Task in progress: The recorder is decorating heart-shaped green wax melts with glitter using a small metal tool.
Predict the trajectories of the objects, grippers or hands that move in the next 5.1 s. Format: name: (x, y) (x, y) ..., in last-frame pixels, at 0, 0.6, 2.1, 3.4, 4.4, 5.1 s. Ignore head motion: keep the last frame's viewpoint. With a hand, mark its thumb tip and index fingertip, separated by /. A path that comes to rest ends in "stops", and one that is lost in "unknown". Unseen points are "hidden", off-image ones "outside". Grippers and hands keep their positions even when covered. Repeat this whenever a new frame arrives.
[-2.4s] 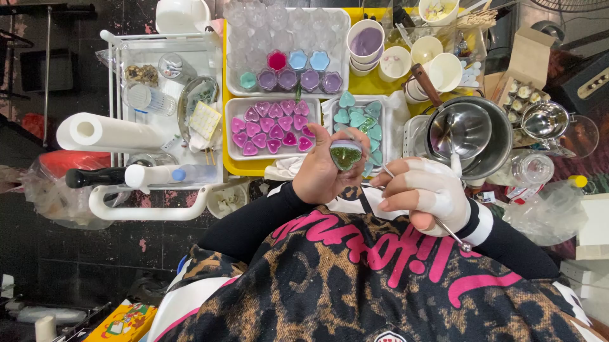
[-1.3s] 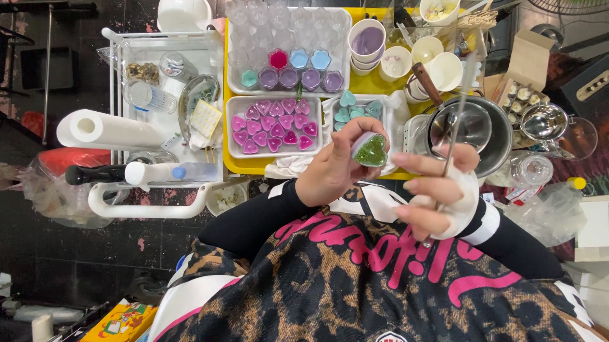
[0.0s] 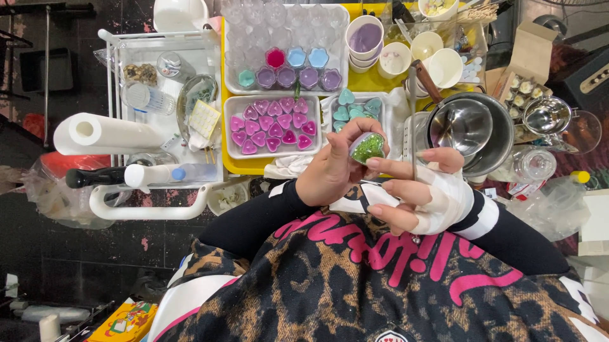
green glitter-covered heart wax melt: (367, 148) (367, 153) (369, 173) (370, 171) (376, 161) (377, 158)
thin metal spatula tool: (413, 152) (417, 158) (400, 154) (411, 153) (454, 141) (429, 146)
left hand: (328, 133)/(379, 136) (326, 135)/(380, 140) (340, 139)/(390, 168) (340, 136)/(390, 162) (345, 135)/(389, 149) (349, 140)/(390, 145)
right hand: (381, 218)/(372, 208) (391, 229)/(379, 209) (401, 229)/(382, 205) (396, 227)/(387, 202) (443, 211)/(439, 189) (401, 214)/(396, 192)

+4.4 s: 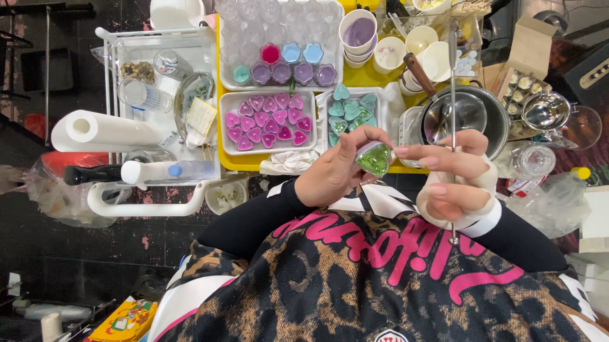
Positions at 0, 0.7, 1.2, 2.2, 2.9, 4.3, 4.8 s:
green glitter-covered heart wax melt: (374, 159) (375, 156) (375, 155) (376, 156) (361, 159) stops
thin metal spatula tool: (453, 138) (428, 143) (432, 143) (440, 144) (408, 147) (411, 158) (416, 154)
left hand: (342, 132)/(388, 146) (347, 137)/(388, 142) (347, 138)/(386, 144) (347, 136)/(391, 145) (346, 119)/(378, 153) (348, 119)/(380, 158) (347, 118)/(377, 149)
right hand: (442, 208)/(438, 186) (399, 212)/(394, 190) (404, 189)/(401, 188) (405, 189)/(410, 193) (393, 214)/(387, 193) (388, 219)/(384, 202) (393, 217)/(391, 199)

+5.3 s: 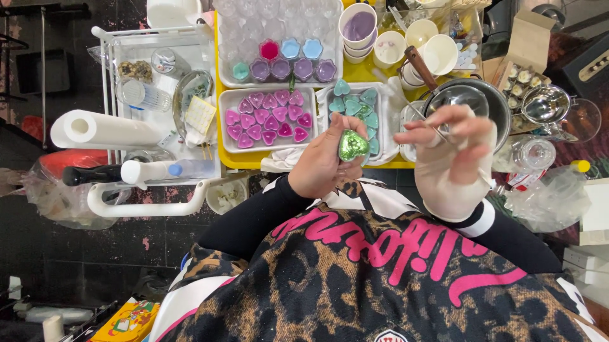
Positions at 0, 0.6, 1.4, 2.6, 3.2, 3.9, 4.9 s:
green glitter-covered heart wax melt: (352, 145) (326, 148) (331, 135) (361, 128) (368, 132) (372, 137) (375, 139)
thin metal spatula tool: (442, 136) (425, 125) (433, 150) (428, 159) (424, 161) (408, 162) (398, 166)
left hand: (335, 114)/(363, 141) (305, 119)/(335, 142) (314, 110)/(336, 123) (355, 140)/(360, 119) (367, 143)/(376, 125) (368, 147)/(367, 112) (372, 149)/(369, 117)
right hand: (486, 150)/(452, 140) (480, 131)/(439, 138) (461, 172)/(422, 152) (451, 165)/(419, 155) (446, 174)/(409, 161) (409, 176)/(388, 168) (386, 177)/(378, 174)

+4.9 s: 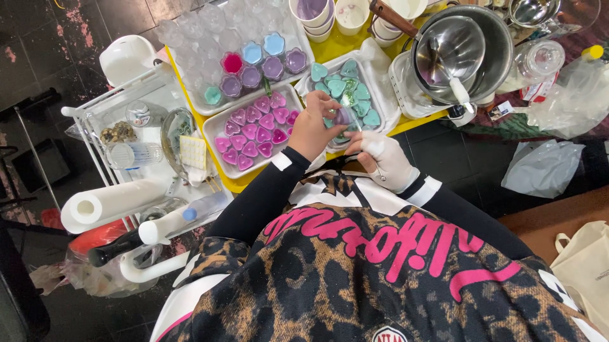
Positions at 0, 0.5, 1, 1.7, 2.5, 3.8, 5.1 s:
green glitter-covered heart wax melt: (342, 117) (341, 116) (341, 117) (341, 117) (341, 116) (341, 117) (328, 124)
thin metal spatula tool: (364, 139) (364, 144) (364, 143) (362, 138) (366, 141) (367, 142) (380, 148)
left hand: (343, 128)/(326, 99) (343, 128)/(327, 101) (345, 128)/(328, 102) (346, 129)/(330, 102) (345, 127)/(330, 101) (345, 128)/(328, 102) (337, 135)/(325, 112)
right hand: (355, 155)/(351, 153) (349, 159)/(348, 151) (351, 163)/(346, 150) (348, 163)/(345, 152) (351, 155)/(347, 149) (363, 154)/(358, 148) (398, 140)/(369, 142)

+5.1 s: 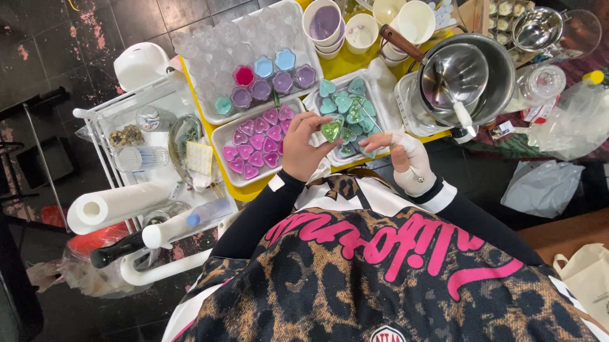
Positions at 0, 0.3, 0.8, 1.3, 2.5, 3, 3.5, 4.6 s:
green glitter-covered heart wax melt: (330, 130) (322, 126) (268, 134) (200, 163) (204, 137) (212, 136) (221, 134) (221, 134)
thin metal spatula tool: (381, 156) (398, 141) (383, 114) (366, 115) (344, 136) (348, 128) (357, 123) (343, 123)
crumpled white tissue: (321, 170) (321, 170) (321, 170) (321, 170) (321, 170) (321, 170) (291, 167) (298, 164)
left hand: (339, 142)/(329, 118) (331, 138)/(318, 116) (283, 138)/(262, 128) (214, 161)/(192, 153) (221, 143)/(196, 135) (203, 128)/(198, 136) (291, 174)/(291, 168) (308, 160)/(287, 149)
right hand: (398, 149)/(370, 150) (420, 127)/(384, 134) (407, 109)/(377, 121) (378, 105)/(355, 122) (352, 125)/(334, 134) (361, 117)/(339, 129) (366, 110)/(345, 125) (323, 149)/(332, 140)

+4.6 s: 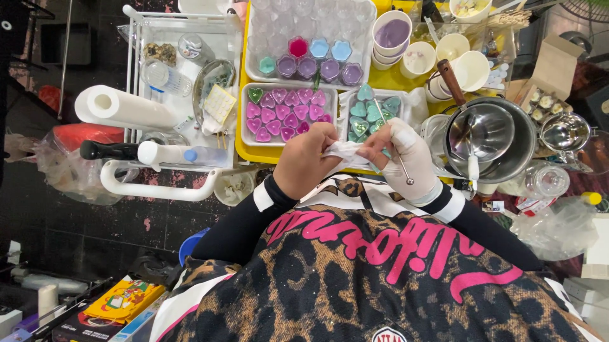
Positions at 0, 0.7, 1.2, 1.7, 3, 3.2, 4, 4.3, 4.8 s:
thin metal spatula tool: (392, 140) (390, 131) (408, 130) (426, 123) (465, 159) (464, 156) (439, 162) (422, 167) (408, 156)
crumpled white tissue: (344, 154) (333, 150) (318, 151) (320, 154) (300, 150) stops
teal heart wax melt with glitter patch: (359, 126) (359, 126) (359, 126) (359, 126) (359, 129) (359, 130) (364, 136) (367, 131) (368, 136)
left hand: (343, 156)/(332, 137) (311, 157)/(327, 148) (296, 159)/(307, 153) (314, 168)/(316, 156) (358, 158)/(365, 137) (358, 158)/(365, 137) (380, 150)/(364, 123) stops
right hand: (360, 154)/(375, 149) (357, 158)/(387, 148) (385, 145)/(405, 140) (499, 117)/(440, 138) (497, 170)/(459, 178) (496, 169)/(457, 177) (452, 168)/(420, 168) (434, 176)/(405, 179) (416, 179)/(400, 182)

